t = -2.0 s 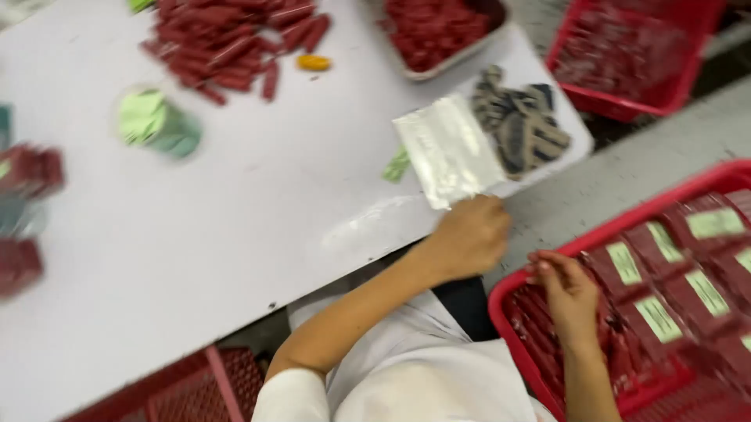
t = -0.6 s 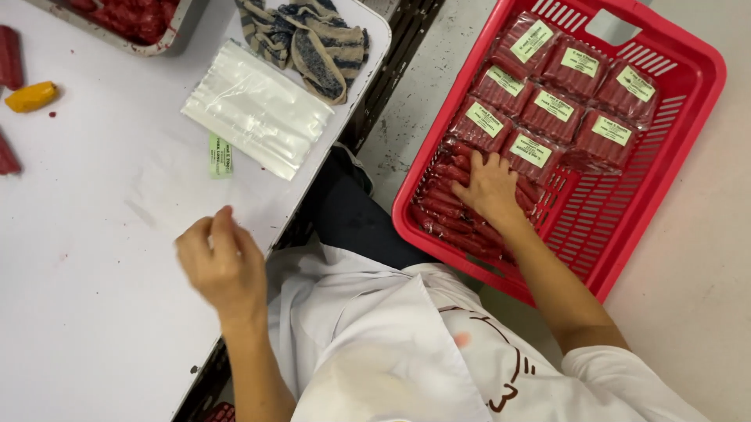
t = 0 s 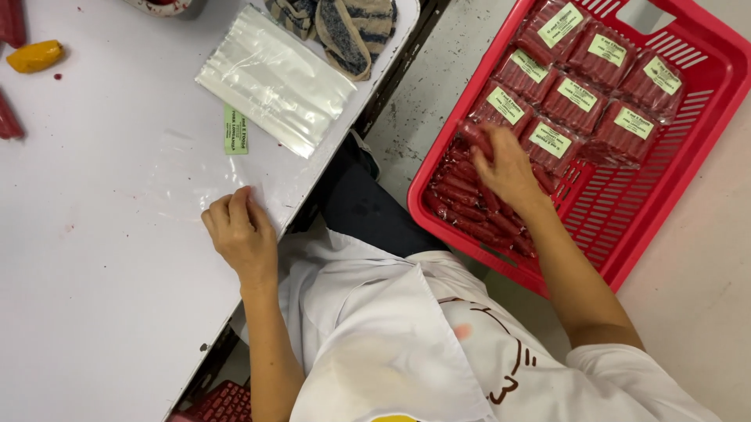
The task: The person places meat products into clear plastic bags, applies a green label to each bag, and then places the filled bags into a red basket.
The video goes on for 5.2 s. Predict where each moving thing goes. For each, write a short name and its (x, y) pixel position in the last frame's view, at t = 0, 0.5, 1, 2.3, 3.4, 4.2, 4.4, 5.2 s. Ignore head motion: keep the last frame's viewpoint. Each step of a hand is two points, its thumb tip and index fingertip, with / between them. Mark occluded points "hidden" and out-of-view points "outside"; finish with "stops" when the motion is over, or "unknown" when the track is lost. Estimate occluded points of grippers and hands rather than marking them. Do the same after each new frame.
clear plastic bag: (197, 176) (189, 180) (182, 189) (95, 200) (94, 273) (88, 268) (89, 283) (152, 293)
handful of red sausages: (476, 138) (466, 175) (458, 184) (174, 221) (207, 235) (205, 249) (182, 247) (162, 285)
left hand: (244, 199)/(247, 192) (242, 202)/(241, 193) (228, 219)/(225, 217) (123, 222)/(125, 213) (134, 275)/(149, 274) (162, 255)/(159, 245) (157, 267)/(153, 259) (181, 262)/(180, 256)
right hand: (472, 152)/(478, 131) (452, 203)/(444, 173) (459, 197)/(459, 171) (191, 238)/(154, 204) (232, 251)/(216, 211) (203, 263)/(196, 239) (191, 258)/(192, 238) (204, 276)/(193, 269)

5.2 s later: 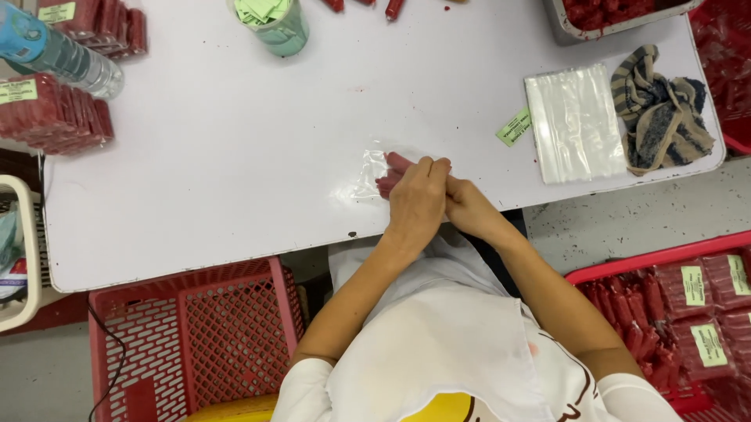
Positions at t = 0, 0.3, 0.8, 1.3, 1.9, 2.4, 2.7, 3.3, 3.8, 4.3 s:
clear plastic bag: (393, 173) (400, 171) (415, 170) (419, 165) (428, 167) (430, 167) (418, 166) (418, 160) (417, 166) (404, 160)
handful of red sausages: (395, 175) (403, 164) (408, 169) (413, 160) (418, 160) (417, 164) (409, 164) (413, 158) (408, 165) (396, 153)
single red sausage: hidden hidden hidden hidden hidden (564, 220) (442, 173) (437, 166) (439, 178) hidden
left hand: (442, 173)/(444, 169) (441, 187)/(455, 174) (384, 163)/(386, 160) (399, 155)/(388, 154) (410, 157)/(406, 152) (387, 154)/(389, 151) (402, 165)/(391, 149) (411, 160)/(392, 141) (388, 153)/(389, 141) (444, 202)/(427, 170)
right hand: (425, 194)/(423, 184) (432, 191)/(427, 168) (428, 192)/(420, 181) (457, 196)/(442, 182) (579, 310)/(579, 286) (580, 231)/(584, 217) (435, 178)/(436, 166) (432, 170)/(433, 161) (459, 196)/(455, 181) (452, 209)/(460, 210)

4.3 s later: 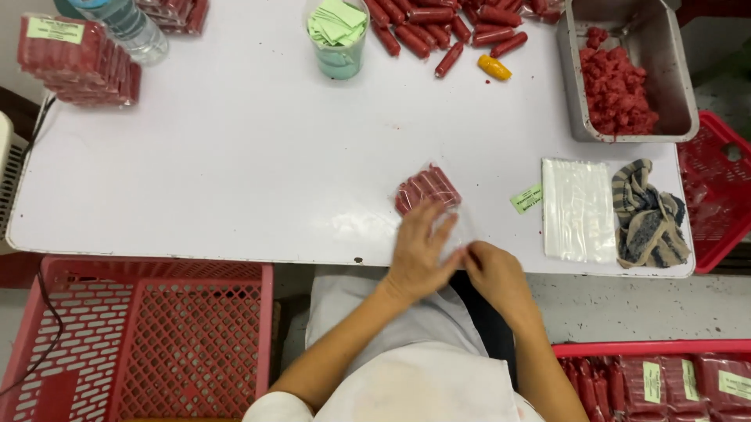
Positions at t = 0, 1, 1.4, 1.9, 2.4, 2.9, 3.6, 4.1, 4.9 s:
clear plastic bag: (431, 199) (438, 203) (434, 197) (449, 190) (458, 187) (460, 185) (443, 197) (450, 217) (484, 247)
handful of red sausages: (426, 191) (439, 195) (434, 190) (446, 179) (458, 176) (460, 172) (438, 188) (447, 213) (476, 256)
green paper label: (527, 198) (527, 198) (527, 198) (527, 198) (528, 200) (529, 221) (451, 220) (450, 223) (463, 252)
left hand: (463, 247)/(457, 214) (443, 250)/(446, 231) (448, 237)/(453, 223) (462, 187)/(462, 177) (461, 238)/(477, 238) (535, 227)/(542, 193) (468, 249)/(468, 246) (442, 240)/(442, 222) (486, 201)/(483, 210)
right hand: (461, 256)/(467, 260) (435, 232)/(447, 198) (444, 220)/(446, 191) (472, 229)/(470, 227) (531, 211)/(532, 207) (539, 234)/(537, 227) (460, 229)/(457, 233) (453, 228)/(454, 232) (502, 261)/(509, 264)

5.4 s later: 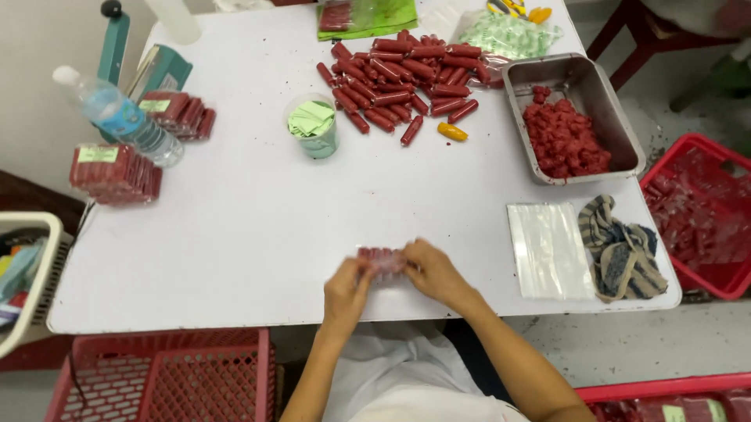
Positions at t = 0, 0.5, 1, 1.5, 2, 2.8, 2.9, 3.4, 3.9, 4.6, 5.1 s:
clear plastic bag: (383, 263) (382, 273) (393, 255) (300, 235) (279, 238) stops
handful of red sausages: (383, 261) (382, 273) (393, 255) (300, 235) (279, 240) stops
green paper label: (419, 288) (405, 274) (391, 262) (294, 232) (274, 231) stops
clear plastic bag: hidden hidden hidden hidden (568, 252) (566, 266) (566, 263) (502, 218) (506, 295) (467, 254) (392, 243)
handful of red sausages: hidden hidden hidden hidden hidden hidden hidden hidden hidden (633, 421) (649, 417)
clear plastic bag: hidden hidden hidden hidden hidden hidden hidden (581, 304) (555, 314) (542, 321) (542, 321)
left hand: (375, 269)/(372, 270) (387, 267)/(387, 256) (378, 267)/(377, 245) (315, 239)/(302, 214) (548, 310)/(556, 299) (565, 269)/(565, 267) (561, 264)/(560, 264) (488, 212)/(481, 211) (551, 328)/(550, 329) (464, 264)/(463, 268) (412, 278)/(425, 275)
right hand: (398, 269)/(398, 265) (391, 288)/(383, 275) (394, 271)/(399, 239) (470, 316)/(464, 299) outside outside outside outside (562, 416)/(569, 401) outside/(642, 410) outside/(668, 417)

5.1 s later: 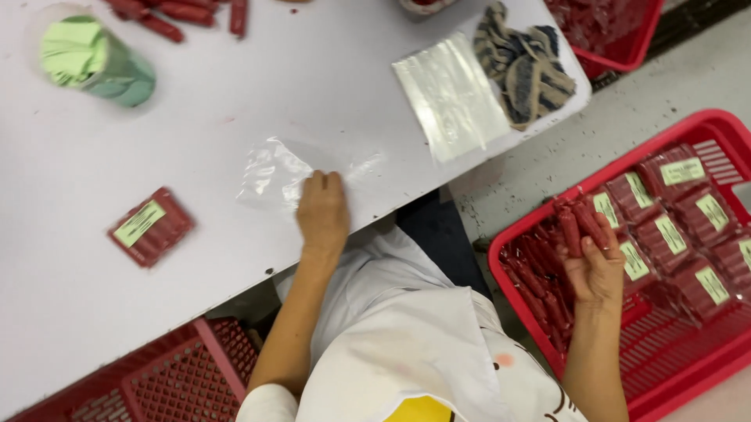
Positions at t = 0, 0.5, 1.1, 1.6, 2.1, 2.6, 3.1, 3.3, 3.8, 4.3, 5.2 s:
clear plastic bag: (279, 173) (284, 178) (313, 159) (321, 177) (337, 183) (334, 187) (338, 184) (343, 184) (343, 186) (334, 184) (305, 170)
handful of red sausages: (582, 225) (345, 177) (341, 165) (325, 182) (327, 184) (326, 188) (322, 183) (322, 186) (323, 186) (328, 185) (299, 165)
single red sausage: hidden hidden hidden hidden hidden hidden hidden hidden (570, 251) (333, 187) hidden
left hand: (322, 201)/(333, 192) (319, 184)/(326, 173) (357, 189)/(357, 181) (364, 180)/(367, 170) (297, 198)/(297, 189) (302, 192)/(300, 182) (297, 184)/(290, 186) (302, 186)/(294, 187) (291, 198)/(287, 192) (303, 200)/(292, 191) (317, 190)/(317, 177)
right hand: (581, 243)/(598, 217) (351, 197)/(349, 158) (357, 183)/(361, 170) (367, 201)/(360, 192) (349, 197)/(328, 170) (340, 202)/(322, 194) (378, 189)/(381, 157) (520, 207)/(523, 194) (557, 256)/(571, 248) (347, 193)/(350, 186) (337, 185)/(316, 158)

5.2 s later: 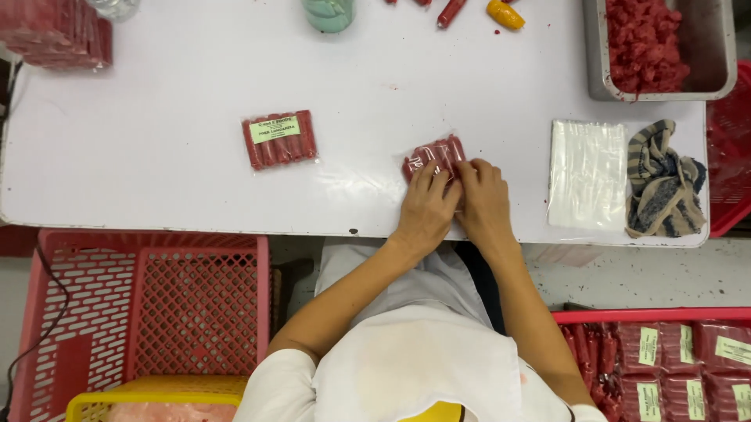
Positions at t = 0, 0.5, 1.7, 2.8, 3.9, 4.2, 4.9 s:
clear plastic bag: (434, 166) (425, 178) (432, 185) (432, 185) (429, 181) (431, 182) (434, 197)
handful of red sausages: (433, 159) (423, 170) (428, 173) (428, 173) (427, 171) (428, 170) (430, 191)
green paper label: hidden hidden hidden hidden (467, 150) (456, 250) (436, 194)
left hand: (451, 189)/(458, 179) (425, 229)/(428, 227) (560, 198)/(575, 192) (349, 197)/(352, 189) (449, 246)/(437, 211) (450, 226)/(448, 223) (422, 211)/(425, 201)
right hand: (456, 194)/(459, 163) (423, 197)/(435, 168) (571, 211)/(594, 198) outside (470, 151)/(466, 146) (461, 254)/(459, 257) (441, 198)/(438, 209)

